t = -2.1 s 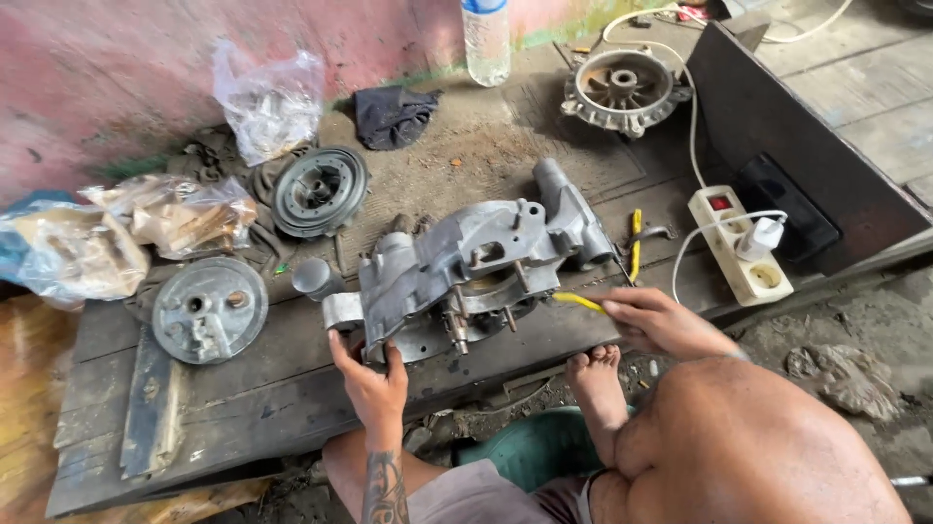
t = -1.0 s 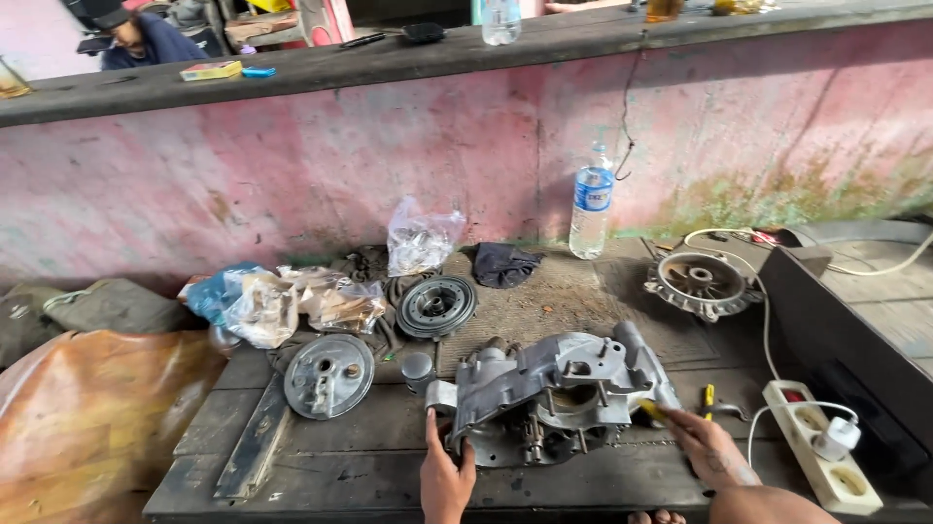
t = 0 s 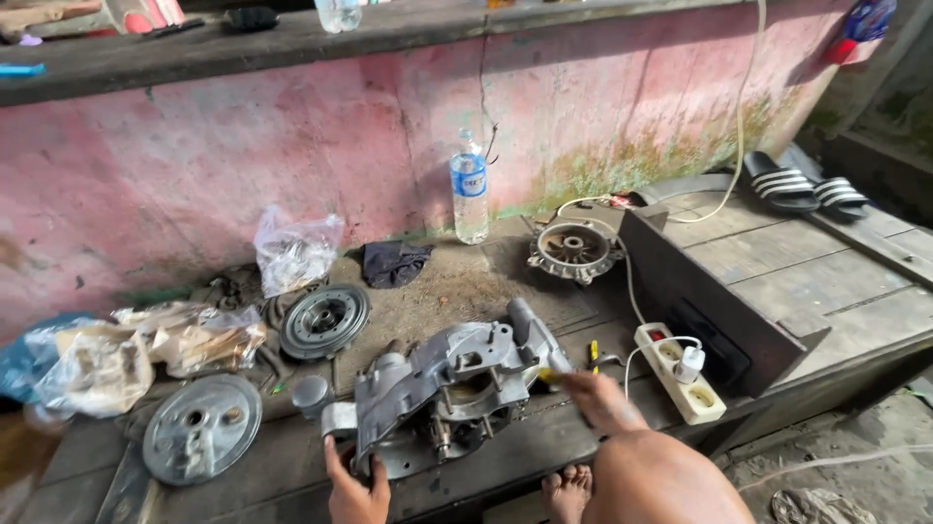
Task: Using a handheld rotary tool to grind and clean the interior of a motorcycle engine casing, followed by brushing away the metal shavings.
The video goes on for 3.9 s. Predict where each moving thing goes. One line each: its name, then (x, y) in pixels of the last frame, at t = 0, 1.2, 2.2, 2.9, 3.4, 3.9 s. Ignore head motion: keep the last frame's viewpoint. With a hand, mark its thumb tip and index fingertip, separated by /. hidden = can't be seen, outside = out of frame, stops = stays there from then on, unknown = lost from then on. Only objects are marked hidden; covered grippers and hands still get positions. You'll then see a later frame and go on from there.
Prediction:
yellow toothbrush: (555, 376) (507, 322) (411, 358) (408, 333) (398, 358) (381, 370)
right hand: (565, 394)/(552, 380) (573, 306)/(564, 294) (430, 326)/(425, 334) (432, 288)/(439, 298) (404, 349)/(420, 332) (388, 359)/(379, 362)

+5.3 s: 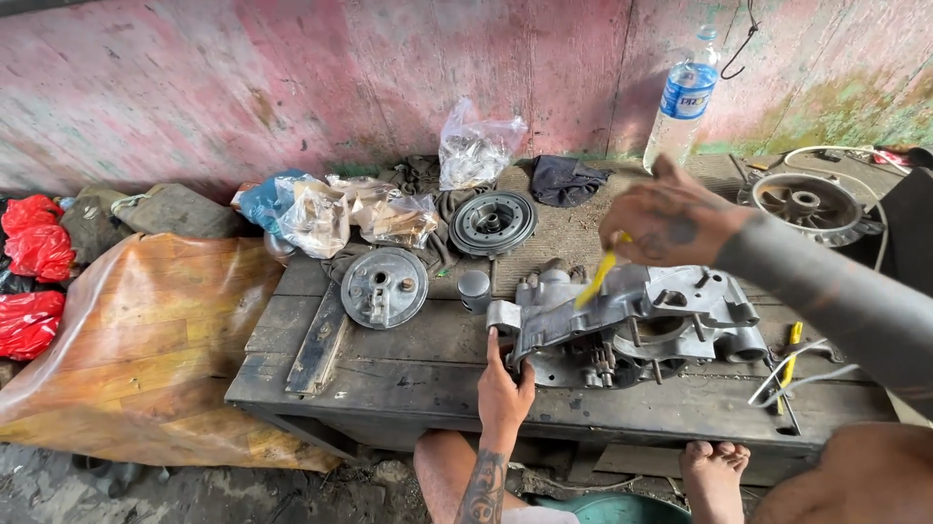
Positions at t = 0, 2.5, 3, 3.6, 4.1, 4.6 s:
yellow toothbrush: (601, 274) (744, 274) (780, 233) (673, 263) (679, 250) (748, 265)
left hand: (527, 365)/(490, 331) (471, 433)/(442, 343) (548, 377)/(500, 337) (536, 372)/(485, 342) stops
right hand: (626, 241)/(617, 243) (783, 265)/(764, 252) (807, 239)/(799, 229) (729, 234)/(716, 233) (710, 243)/(710, 249) (793, 257)/(779, 250)

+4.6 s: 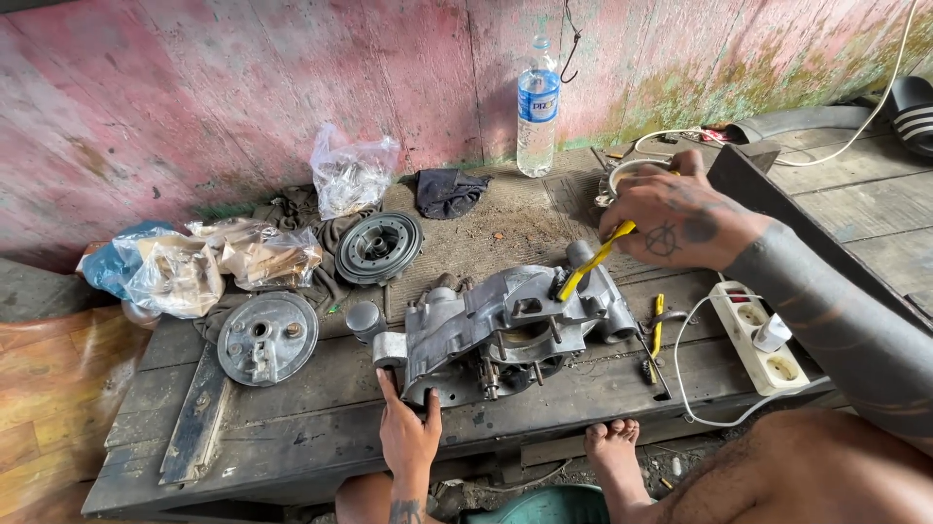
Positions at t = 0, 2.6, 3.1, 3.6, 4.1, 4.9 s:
yellow toothbrush: (595, 259) (567, 263) (540, 261) (563, 264) (549, 262) (503, 272)
left hand: (434, 394)/(375, 375) (497, 476)/(502, 375) unknown
right hand: (627, 247)/(616, 241) (601, 278)/(609, 268) (586, 295)/(585, 273) (595, 276)/(587, 259) (583, 278)/(582, 265) (550, 291)/(534, 277)

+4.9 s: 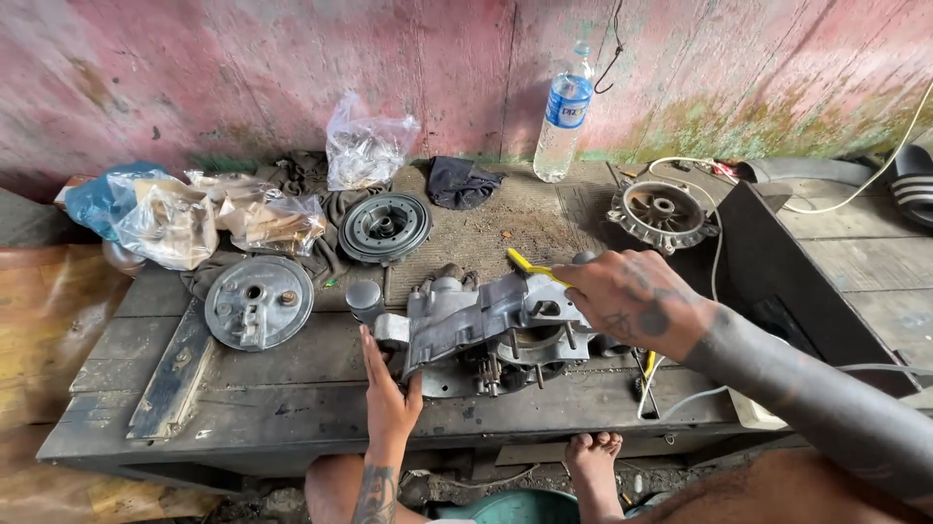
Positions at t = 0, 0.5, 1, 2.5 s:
yellow toothbrush: (535, 268) (543, 274) (574, 287) (615, 285)
right hand: (581, 293)/(567, 276) (590, 292)/(566, 276) (630, 304)/(605, 283) (656, 266)/(636, 260)

